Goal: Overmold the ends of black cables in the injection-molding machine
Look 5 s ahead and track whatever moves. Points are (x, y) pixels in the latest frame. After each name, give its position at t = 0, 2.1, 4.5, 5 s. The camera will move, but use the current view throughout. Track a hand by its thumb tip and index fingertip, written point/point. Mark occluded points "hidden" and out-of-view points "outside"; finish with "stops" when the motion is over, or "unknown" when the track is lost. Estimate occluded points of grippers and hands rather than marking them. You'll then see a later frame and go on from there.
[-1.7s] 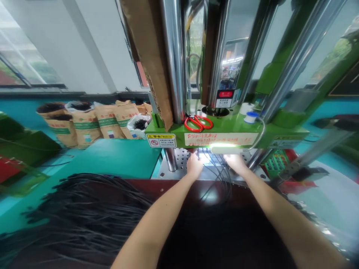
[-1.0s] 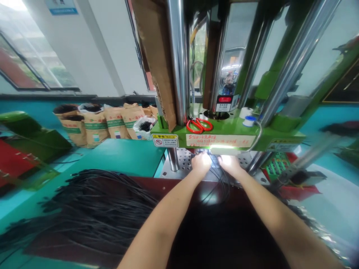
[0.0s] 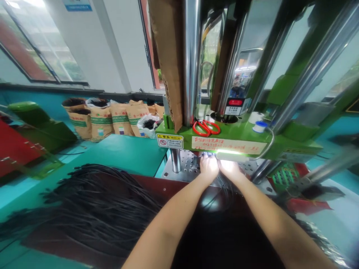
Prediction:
bunch of black cables: (223, 187) (224, 184) (229, 191) (229, 191)
left hand: (217, 161)/(214, 160) (218, 160)/(217, 157) (149, 265)/(145, 257) unknown
right hand: (220, 157)/(218, 158) (220, 159)/(220, 159) outside/(318, 266) unknown

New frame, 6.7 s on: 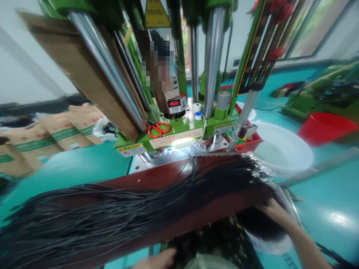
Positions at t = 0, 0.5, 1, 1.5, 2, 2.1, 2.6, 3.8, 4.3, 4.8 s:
bunch of black cables: hidden hidden (220, 159) (228, 169) (233, 172) (232, 173) (249, 208) (252, 208) (247, 213) (247, 213)
right hand: (254, 200)/(251, 190) (264, 208)/(258, 188) (263, 218)/(252, 204) (264, 179)/(252, 162) (268, 164)/(258, 160) (263, 166)/(250, 166) (269, 177)/(249, 172) (246, 169)/(234, 170) (236, 178)/(223, 171) (234, 183)/(218, 176)

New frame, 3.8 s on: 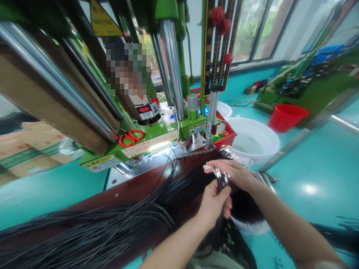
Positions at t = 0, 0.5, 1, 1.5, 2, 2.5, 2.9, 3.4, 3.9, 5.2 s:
bunch of black cables: (223, 196) (220, 202) (220, 202) (193, 195) (187, 201) (201, 205) (202, 205) (199, 203) (201, 207) (197, 209)
metal connector jig bar: (195, 153) (195, 153) (195, 153) (193, 154) (194, 155) (206, 164) (204, 166) (206, 166) (203, 169) (202, 169)
left hand: (231, 184)/(225, 188) (224, 183)/(227, 187) (222, 177)/(226, 182) (194, 173)/(196, 179) (188, 177)/(189, 183) (213, 183)/(208, 190) (214, 186)/(209, 190) (200, 176)/(200, 182) (207, 183)/(205, 189) (204, 177)/(203, 184)
right hand: (216, 162)/(207, 165) (208, 172)/(198, 167) (207, 177)/(194, 173) (204, 152)/(200, 150) (206, 156)/(205, 153) (215, 172)/(209, 172) (212, 177)/(208, 171) (214, 175)/(209, 168) (212, 177)/(207, 171) (212, 179)/(206, 173)

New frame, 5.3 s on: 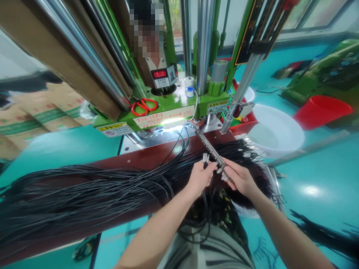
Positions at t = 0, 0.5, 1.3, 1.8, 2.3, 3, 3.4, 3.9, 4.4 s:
bunch of black cables: (205, 191) (205, 189) (207, 191) (207, 191) (206, 190) (205, 188) (204, 189) (212, 173) (195, 170)
metal connector jig bar: (215, 153) (215, 154) (217, 155) (216, 157) (215, 157) (212, 157) (211, 158) (209, 144) (189, 146)
left hand: (218, 161)/(214, 168) (207, 154)/(204, 160) (198, 148)/(200, 154) (211, 153)/(205, 166) (207, 148)/(203, 160) (201, 147)/(196, 159) (200, 146)/(197, 157) (199, 167)/(199, 164) (169, 149)/(169, 153)
right hand: (225, 166)/(218, 158) (227, 165)/(220, 158) (227, 165)/(220, 158) (227, 167)/(219, 159) (225, 169)/(218, 160) (225, 169)/(218, 161) (223, 168)/(217, 160) (224, 147)/(219, 144) (202, 143)/(201, 145)

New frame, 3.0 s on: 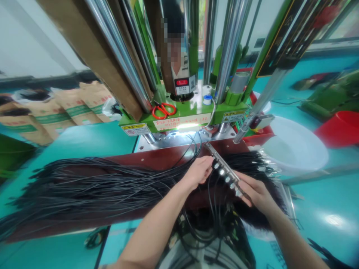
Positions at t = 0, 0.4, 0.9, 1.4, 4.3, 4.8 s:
bunch of black cables: (196, 146) (196, 146) (196, 146) (196, 146) (197, 142) (194, 135)
bunch of black cables: (216, 198) (215, 199) (223, 183) (207, 178) (209, 167) (209, 167)
metal connector jig bar: (224, 167) (223, 167) (222, 153) (201, 153) (202, 150) (202, 150)
left hand: (215, 156)/(208, 167) (213, 155)/(209, 164) (211, 176)/(211, 173) (181, 154)/(181, 157) (198, 132)/(200, 127) (195, 126)/(199, 121)
right hand: (238, 181)/(229, 171) (236, 180)/(228, 171) (238, 158)/(232, 154) (214, 151)/(212, 153) (206, 123)/(207, 122) unknown

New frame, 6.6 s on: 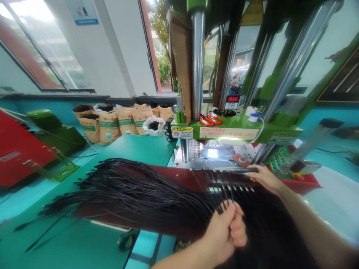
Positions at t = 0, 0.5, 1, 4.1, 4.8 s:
bunch of black cables: (225, 203) (198, 172) (162, 155) (165, 153) (165, 153)
bunch of black cables: (247, 203) (247, 203) (244, 210) (230, 174) (229, 172)
left hand: (233, 202)/(238, 212) (197, 164)/(199, 168) (151, 147)/(149, 149) (217, 150)/(213, 149) (215, 147)/(215, 147)
right hand: (247, 172)/(247, 169) (254, 180)/(245, 178) (260, 185)/(249, 185) (227, 151)/(225, 149) (226, 148)/(223, 148)

